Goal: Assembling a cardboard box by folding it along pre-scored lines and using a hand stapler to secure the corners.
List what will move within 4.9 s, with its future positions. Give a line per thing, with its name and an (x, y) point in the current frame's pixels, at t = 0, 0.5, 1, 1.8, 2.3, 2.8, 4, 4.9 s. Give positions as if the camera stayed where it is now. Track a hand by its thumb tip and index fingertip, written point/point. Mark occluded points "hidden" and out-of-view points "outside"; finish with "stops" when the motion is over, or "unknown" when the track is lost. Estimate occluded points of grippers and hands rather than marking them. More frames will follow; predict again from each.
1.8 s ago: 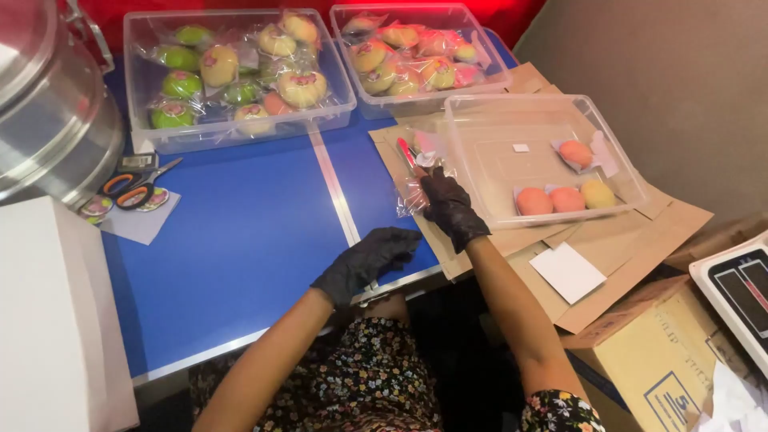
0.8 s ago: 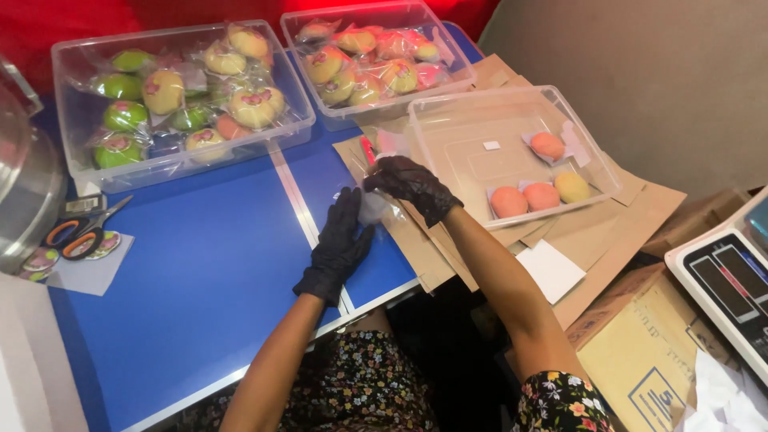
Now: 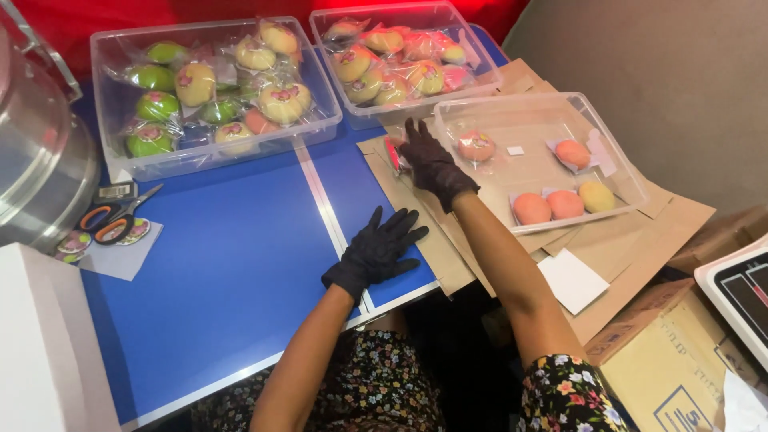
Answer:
clear packet with white label: (409, 156) (433, 116) (506, 144) stops
brown cardboard box blank with white underside: (509, 202) (509, 202) (509, 202) (500, 195) (499, 189) (479, 183) (277, 315) (272, 296)
left hand: (420, 265)/(426, 232) (417, 257)/(424, 228) (416, 248)/(419, 224) (434, 193)/(424, 189) (448, 194)/(439, 192) (411, 183)/(405, 175) (176, 320)/(163, 285) (288, 232)/(268, 200)
right hand: (404, 173)/(397, 151) (428, 128)/(424, 102) (418, 176)/(423, 169) (447, 163)/(460, 158) (455, 176)/(458, 160) (458, 173)/(463, 153) (361, 182)/(358, 159) (269, 279)/(264, 248)

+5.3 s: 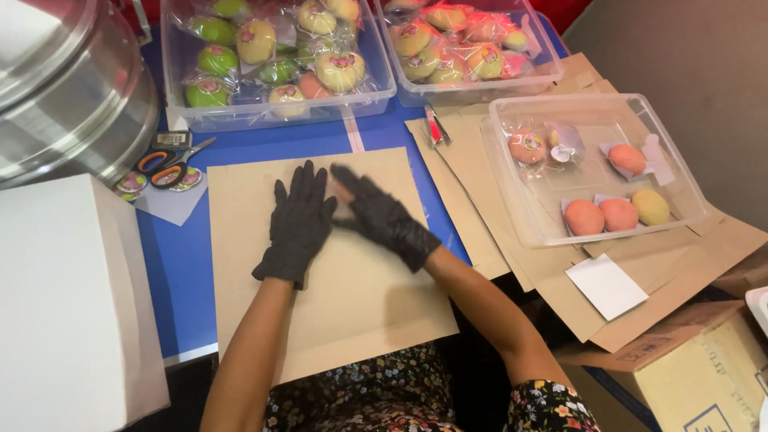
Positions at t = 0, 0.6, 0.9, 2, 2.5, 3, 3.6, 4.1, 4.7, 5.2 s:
brown cardboard box blank with white underside: (324, 258) (321, 258) (323, 261) (349, 259) (330, 262) (331, 248) (330, 254) (329, 259) (300, 274) (307, 274)
left hand: (334, 199)/(323, 171) (323, 203)/(323, 174) (320, 210)/(317, 183) (299, 201)/(293, 175) (270, 204)/(262, 179) (273, 192)/(270, 169) (278, 192)/(280, 172) (277, 195)/(277, 172) (324, 197)/(318, 175) (317, 202)/(316, 181)
right hand: (324, 224)/(322, 176) (352, 207)/(361, 163) (326, 219)/(324, 178) (360, 174)/(382, 141) (373, 172)/(392, 141) (325, 289)/(298, 264) (336, 331)/(311, 326) (292, 301)/(274, 243) (314, 245)/(307, 209) (382, 169)/(394, 137)

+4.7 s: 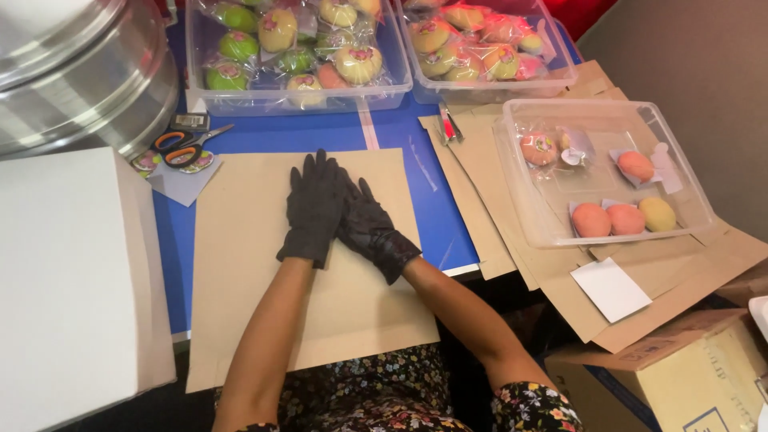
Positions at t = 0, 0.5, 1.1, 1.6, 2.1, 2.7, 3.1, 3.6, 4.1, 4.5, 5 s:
brown cardboard box blank with white underside: (310, 258) (316, 259) (310, 258) (314, 256) (330, 252) (331, 247) (332, 249) (334, 254) stops
left hand: (338, 183)/(332, 162) (331, 188)/(330, 167) (329, 190)/(329, 169) (332, 196)/(338, 177) (298, 180)/(305, 163) (322, 187)/(327, 167) (330, 190)/(327, 170) (333, 190)/(316, 173) (347, 201)/(342, 174) (357, 203)/(346, 172) (352, 197)/(345, 174)
right hand: (326, 230)/(320, 195) (395, 160)/(408, 129) (394, 162)/(392, 154) (377, 146)/(382, 143) (392, 162)/(394, 160) (363, 165)/(368, 155) (341, 186)/(327, 165) (386, 186)/(388, 161) (382, 188)/(387, 163) (356, 191)/(350, 167) (359, 187)/(367, 157)

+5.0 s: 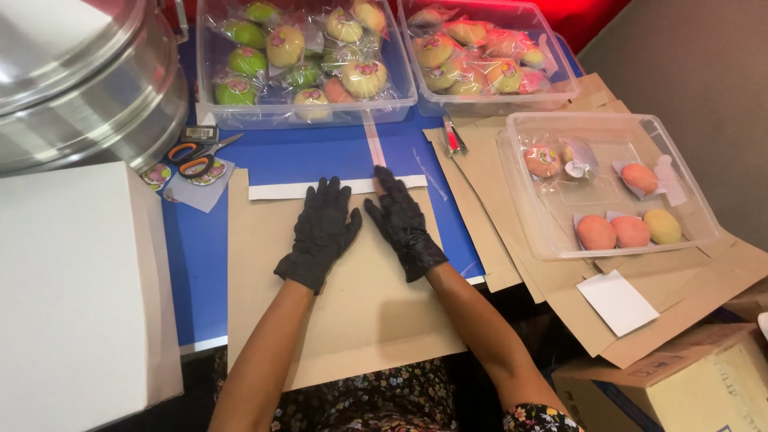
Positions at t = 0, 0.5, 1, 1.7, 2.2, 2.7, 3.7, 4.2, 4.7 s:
brown cardboard box blank with white underside: (341, 271) (341, 272) (344, 278) (340, 281) (342, 281) (363, 290) (330, 297) (321, 293) (315, 298)
left hand: (355, 212)/(347, 189) (354, 216)/(348, 190) (246, 205)/(231, 179) (231, 182)/(232, 180) (247, 187)/(223, 176) (258, 193)/(249, 184) (369, 169)/(364, 136) (357, 172)/(358, 146) (338, 186)/(341, 170)
right hand: (362, 201)/(370, 172) (391, 196)/(396, 166) (359, 211)/(345, 190) (361, 210)/(346, 191) (359, 208)/(348, 192) (361, 209)/(359, 196) (366, 183)/(374, 176) (357, 172)/(361, 158) (348, 174)/(350, 165)

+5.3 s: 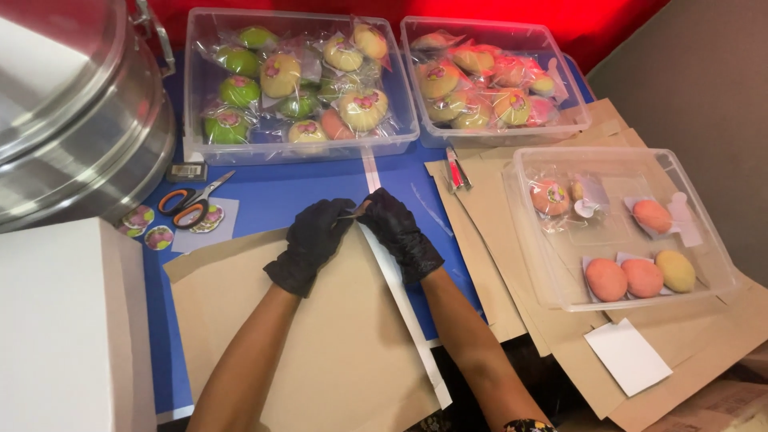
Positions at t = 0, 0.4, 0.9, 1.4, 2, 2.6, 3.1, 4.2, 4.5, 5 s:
brown cardboard box blank with white underside: (306, 338) (316, 318) (318, 318) (307, 318) (322, 309) (328, 311) (339, 291) stops
left hand: (353, 219)/(350, 207) (329, 215)/(331, 209) (332, 214)/(334, 211) (329, 219)/(334, 216) (314, 220)/(325, 208) (301, 227)/(306, 220) (307, 205)/(309, 200) (261, 207)/(249, 192) (268, 211)/(267, 196) (247, 204)/(241, 188)
right hand: (358, 203)/(358, 206) (383, 194)/(383, 196) (380, 195)/(379, 198) (373, 204)/(376, 198) (382, 199)/(371, 200) (383, 203)/(375, 197) (373, 179)/(376, 180) (316, 187)/(322, 180) (316, 191)/(320, 183) (365, 200)/(363, 182)

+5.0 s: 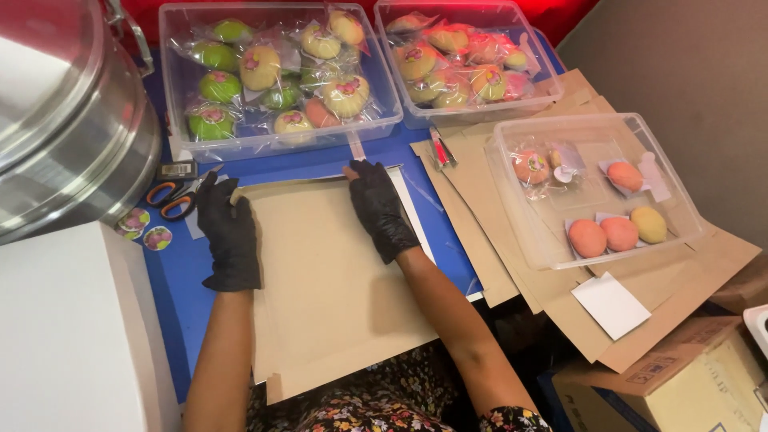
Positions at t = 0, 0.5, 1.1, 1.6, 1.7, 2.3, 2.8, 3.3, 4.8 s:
left hand: (239, 198)/(232, 182) (234, 191)/(234, 178) (263, 204)/(261, 190) (264, 197)/(264, 185) (265, 196)/(266, 184) (255, 196)/(265, 185) (273, 199)/(271, 194) (279, 193)/(275, 193) (331, 208)/(326, 190)
right hand: (354, 184)/(350, 168) (360, 168)/(351, 168) (357, 169)/(353, 162) (360, 177)/(351, 167) (353, 176)/(345, 165) (300, 184)/(295, 181) (307, 199)/(302, 185) (327, 186)/(325, 176) (344, 173)/(349, 170)

